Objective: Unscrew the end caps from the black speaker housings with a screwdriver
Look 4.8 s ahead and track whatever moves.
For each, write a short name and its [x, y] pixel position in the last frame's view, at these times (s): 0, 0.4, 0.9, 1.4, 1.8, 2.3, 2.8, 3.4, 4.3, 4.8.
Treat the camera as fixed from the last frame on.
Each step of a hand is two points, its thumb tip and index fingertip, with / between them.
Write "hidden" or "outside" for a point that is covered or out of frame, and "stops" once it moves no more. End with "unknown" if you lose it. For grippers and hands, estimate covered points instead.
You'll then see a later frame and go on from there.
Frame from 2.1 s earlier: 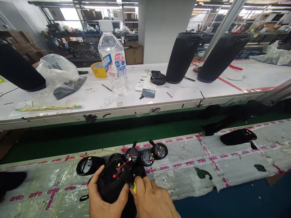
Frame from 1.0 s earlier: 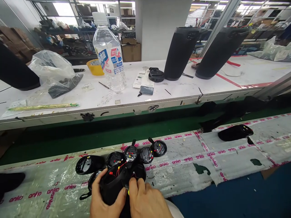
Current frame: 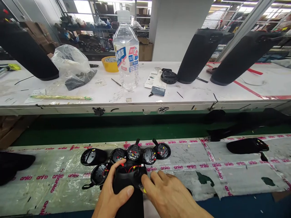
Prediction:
black speaker housing with wires: [128, 191] [127, 189] [128, 188] [126, 186] [126, 186] [124, 187] [124, 186] [123, 187] stops
yellow and black screwdriver tool: [144, 190] [146, 191] [141, 190] [140, 187] [140, 187] [139, 189] [137, 188] [137, 188] [138, 188] [135, 188]
left hand: [132, 181]/[125, 160] [133, 183]/[123, 161] [132, 181]/[123, 162] [131, 177]/[119, 161] [131, 175]/[119, 161] [129, 179]/[116, 162] [128, 175]/[118, 159] [128, 176]/[117, 161] [130, 176]/[118, 161] [128, 178]/[116, 163]
right hand: [158, 191]/[147, 185] [157, 192]/[147, 185] [150, 191]/[145, 191] [140, 188]/[140, 187] [140, 188]/[139, 187] [143, 190]/[142, 188] [139, 188]/[137, 187] [140, 189]/[137, 187] [141, 188]/[139, 187] [138, 190]/[137, 188]

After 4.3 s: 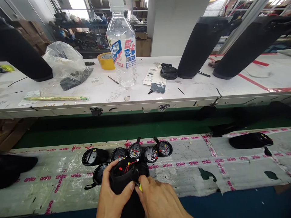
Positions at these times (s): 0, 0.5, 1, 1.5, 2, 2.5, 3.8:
black speaker housing with wires: [125, 188] [123, 188] [126, 191] [126, 195] [131, 196] [133, 194] [128, 192]
yellow and black screwdriver tool: [140, 188] [138, 187] [146, 184] [144, 185] [147, 186] [155, 182] [149, 179]
left hand: [131, 176]/[119, 162] [129, 178]/[117, 164] [121, 172]/[121, 160] [122, 172]/[124, 162] [129, 176]/[128, 162] [129, 171]/[135, 162] [126, 177]/[128, 162]
right hand: [143, 187]/[141, 187] [141, 190]/[139, 187] [154, 185]/[145, 182] [155, 185]/[146, 184] [157, 187]/[156, 192] [152, 182]/[151, 181] [152, 181]/[143, 176]

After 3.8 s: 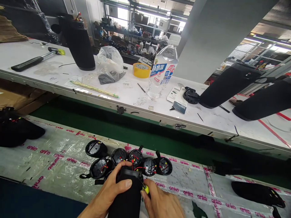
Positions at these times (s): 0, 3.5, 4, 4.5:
black speaker housing with wires: hidden hidden [174, 174] [136, 176]
yellow and black screwdriver tool: [146, 189] [221, 155] [202, 177] [150, 179]
right hand: [148, 193]/[142, 184] [213, 153]/[212, 150] [190, 180]/[187, 166] [150, 182]/[148, 177]

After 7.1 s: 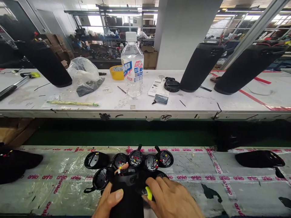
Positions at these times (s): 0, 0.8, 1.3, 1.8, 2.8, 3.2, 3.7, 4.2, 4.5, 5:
black speaker housing with wires: [127, 196] [132, 198] [134, 196] [136, 197] [136, 195] [138, 196] [136, 194] [131, 191] [134, 192] [135, 196]
yellow and black screwdriver tool: [148, 193] [151, 192] [153, 193] [155, 191] [156, 190] [157, 193] [153, 188] [153, 188] [151, 192] [156, 195]
left hand: [119, 184]/[123, 166] [129, 191]/[130, 167] [129, 189]/[135, 164] [129, 188]/[136, 163] [128, 177]/[134, 167] [133, 192]/[134, 160] [134, 189]/[136, 160] [121, 175]/[136, 176] [124, 172]/[137, 168] [130, 190]/[137, 165]
right hand: [149, 194]/[149, 188] [148, 196]/[155, 192] [148, 197]/[154, 192] [150, 196]/[158, 192] [155, 193]/[156, 190] [155, 192]/[158, 191] [151, 192]/[155, 191] [152, 194]/[150, 189] [150, 196]/[151, 191] [158, 196]/[156, 193]

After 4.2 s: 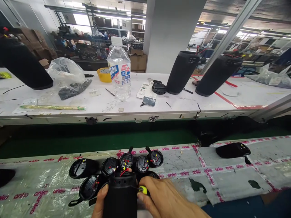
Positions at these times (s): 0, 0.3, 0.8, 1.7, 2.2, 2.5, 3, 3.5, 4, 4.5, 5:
black speaker housing with wires: [121, 196] [124, 197] [125, 201] [128, 202] [130, 203] [130, 201] [130, 201] [130, 204] stops
yellow and black screwdriver tool: [144, 190] [142, 194] [146, 197] [150, 201] [150, 203] [149, 203] [152, 195] [151, 200] [153, 204] [153, 204] [151, 207]
left hand: [110, 181]/[126, 180] [113, 177]/[127, 171] [119, 195]/[128, 169] [132, 204]/[128, 168] [137, 204]/[129, 170] [135, 201]/[127, 169] [130, 198]/[133, 169] [135, 204]/[132, 169] [136, 205]/[128, 171] [137, 206]/[130, 171] [135, 206]/[131, 172]
right hand: [143, 196]/[140, 192] [141, 199]/[142, 193] [148, 198]/[146, 194] [157, 197]/[151, 199] [162, 201]/[154, 203] [158, 200]/[151, 197] [152, 197]/[151, 193] [155, 198]/[152, 199] [159, 201]/[155, 203] [154, 202]/[154, 204] [160, 204]/[155, 207]

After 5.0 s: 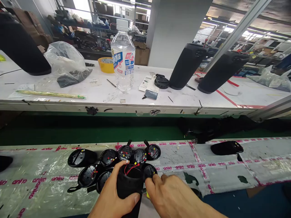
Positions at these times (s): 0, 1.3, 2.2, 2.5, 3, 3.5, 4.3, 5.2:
yellow and black screwdriver tool: [148, 194] [183, 175] [180, 168] [157, 172] [143, 186] [145, 189] [146, 192] [149, 183]
left hand: [132, 192]/[129, 162] [135, 185]/[131, 159] [137, 186]/[132, 161] [130, 180]/[130, 159] [135, 186]/[130, 158] [136, 188]/[130, 160] [133, 191]/[129, 162] [128, 183]/[128, 159]
right hand: [156, 192]/[152, 194] [162, 181]/[152, 177] [156, 175]/[149, 171] [160, 172]/[156, 174] [146, 187]/[144, 187] [152, 187]/[145, 186] [157, 192]/[148, 190] [149, 186]/[145, 182]

